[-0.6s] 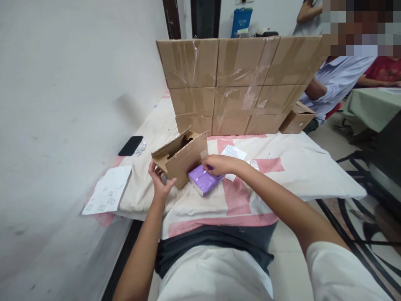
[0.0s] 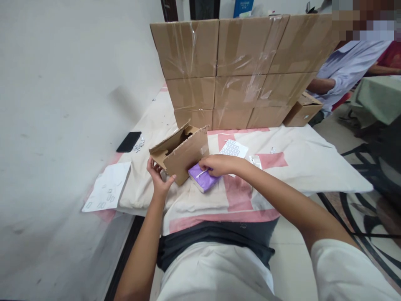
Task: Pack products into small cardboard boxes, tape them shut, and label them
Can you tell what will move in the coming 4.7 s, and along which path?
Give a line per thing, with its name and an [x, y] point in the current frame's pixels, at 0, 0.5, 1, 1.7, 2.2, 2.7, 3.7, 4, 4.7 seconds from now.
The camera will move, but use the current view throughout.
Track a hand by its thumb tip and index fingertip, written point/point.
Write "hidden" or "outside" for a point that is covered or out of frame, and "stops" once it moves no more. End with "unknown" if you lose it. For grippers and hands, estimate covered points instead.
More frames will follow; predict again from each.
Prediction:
small cardboard box: [179, 155] [179, 154] [179, 155] [180, 155] [181, 154] [181, 152] [188, 177] [198, 172] [193, 164]
purple tissue pack: [204, 176] [204, 176] [205, 174] [206, 173] [204, 176] [202, 178] [201, 169] [198, 151] [188, 158]
left hand: [177, 177]/[151, 157] [177, 178]/[151, 157] [178, 178]/[151, 157] [178, 177]/[152, 157] [178, 176]/[153, 157] [177, 176]/[153, 157] [182, 188]/[166, 161] stops
right hand: [213, 172]/[207, 173] [212, 168]/[208, 170] [209, 167]/[208, 167] [206, 166]/[205, 157] [203, 178]/[197, 159] [204, 193]/[192, 165] [185, 173]/[185, 164] [179, 155]/[178, 146] [193, 167]/[175, 151]

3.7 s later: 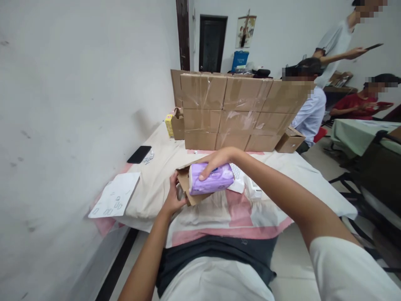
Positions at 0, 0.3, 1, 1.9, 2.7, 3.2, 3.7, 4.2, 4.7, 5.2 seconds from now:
small cardboard box: [195, 187] [205, 184] [201, 176] [200, 179] [199, 179] [189, 178] [185, 167] [194, 158] [205, 164] [205, 164]
purple tissue pack: [211, 178] [208, 164] [195, 171] [196, 182] [201, 156] stops
left hand: [189, 198]/[176, 172] [189, 199]/[177, 172] [189, 199]/[178, 172] [188, 199]/[176, 173] [182, 192]/[174, 174] [174, 179]/[169, 163] [178, 160]/[169, 160] unknown
right hand: [202, 178]/[198, 174] [196, 165]/[192, 159] [200, 179]/[186, 164] [197, 180]/[193, 177] [240, 188]/[226, 163] [214, 184]/[221, 165] [213, 181]/[219, 163] [216, 178]/[221, 161] [250, 193]/[248, 193] [267, 185]/[259, 186]

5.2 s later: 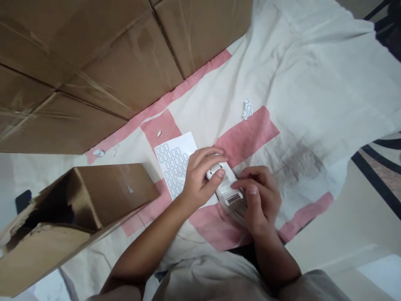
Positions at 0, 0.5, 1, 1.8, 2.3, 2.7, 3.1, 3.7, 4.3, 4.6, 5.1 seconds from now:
left hand: [223, 169]/[228, 162] [245, 205]/[242, 174] [239, 196]/[234, 170] [244, 204]/[237, 170] [227, 178]/[232, 164] [221, 170]/[226, 173] [228, 175]/[222, 170] [225, 169]/[224, 166] [225, 173]/[225, 169] [225, 172]/[224, 171] [211, 159]/[219, 164]
right hand: [248, 186]/[232, 189] [240, 183]/[228, 194] [226, 187]/[238, 202] [241, 206]/[255, 228] [238, 205]/[252, 227] [237, 201]/[246, 220] [235, 199]/[243, 218] [232, 196]/[241, 217] [234, 199]/[241, 216] stops

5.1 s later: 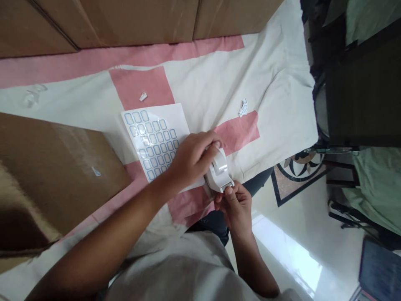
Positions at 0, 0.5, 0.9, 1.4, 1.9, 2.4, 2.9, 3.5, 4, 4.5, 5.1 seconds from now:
small cardboard box: [51, 180] [51, 180] [51, 180] [51, 180] [51, 180] [51, 180] [51, 180] [51, 180] [51, 180] [27, 193] [27, 191]
white tape dispenser: [218, 170] [218, 171] [217, 170] [215, 169] [219, 170] [219, 170] [218, 188] [213, 185] [209, 183] stops
piece of clear tape: hidden hidden hidden hidden hidden [232, 189] [253, 218] hidden hidden hidden hidden
left hand: [222, 147]/[224, 153] [220, 145]/[223, 149] [221, 146]/[223, 150] [233, 182]/[229, 153] [228, 194]/[232, 151] [231, 201]/[234, 151] [235, 205]/[232, 171] unknown
right hand: [227, 187]/[227, 200] [233, 192]/[235, 204] [231, 184]/[257, 190] [229, 171]/[250, 175] [236, 190]/[257, 201] [231, 191]/[248, 198] [267, 212]/[266, 212] [155, 254]/[156, 248] unknown

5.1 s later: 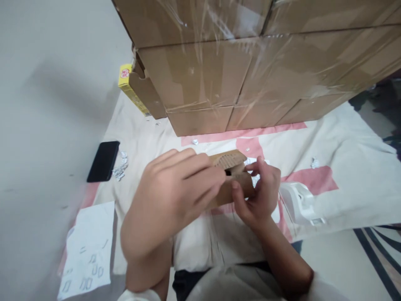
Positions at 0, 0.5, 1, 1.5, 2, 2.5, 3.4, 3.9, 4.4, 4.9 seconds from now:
small cardboard box: [210, 182] [198, 182] [198, 184] [198, 183] [198, 183] [205, 182] [188, 171] stops
white sheet of blue-bordered labels: [258, 171] [258, 171] [258, 171] [258, 171] [258, 171] [258, 171] [257, 179] stops
piece of clear tape: [221, 173] [205, 171] [206, 175] [205, 174] [204, 172] [201, 169] [195, 163] stops
left hand: [217, 177]/[213, 188] [206, 180]/[201, 193] [206, 183]/[200, 181] [203, 173]/[205, 167] [208, 182]/[203, 167] [212, 204]/[223, 163] [284, 218]/[280, 205] [268, 200]/[254, 186] [257, 198]/[254, 195] [263, 197]/[254, 192]
right hand: [236, 182]/[254, 157] [229, 182]/[220, 166] [230, 181]/[221, 167] [232, 183]/[222, 170] [232, 184]/[223, 172] [274, 183]/[277, 158] [258, 175]/[260, 161] unknown

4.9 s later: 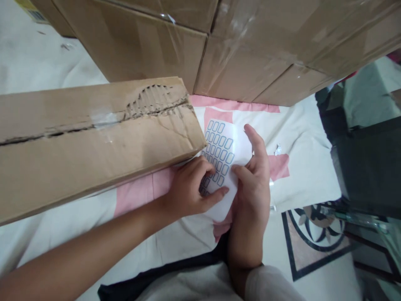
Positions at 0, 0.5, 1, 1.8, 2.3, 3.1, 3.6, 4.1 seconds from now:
small cardboard box: [100, 146] [100, 146] [100, 146] [100, 146] [100, 146] [135, 160] [128, 166] [126, 162]
white sheet of blue-bordered labels: [222, 161] [223, 155] [223, 158] [230, 137] stops
small label sticker: hidden [220, 179] [216, 176] [210, 164] [234, 150] [214, 157] [211, 157] [211, 159]
left hand: [223, 184]/[214, 178] [221, 181]/[216, 181] [213, 171]/[212, 175] [207, 168]/[209, 174] [232, 215]/[249, 215] [187, 179]/[196, 118] [193, 183]/[197, 127] [187, 181]/[196, 129]
right hand: [229, 167]/[249, 129] [221, 172]/[243, 134] unknown

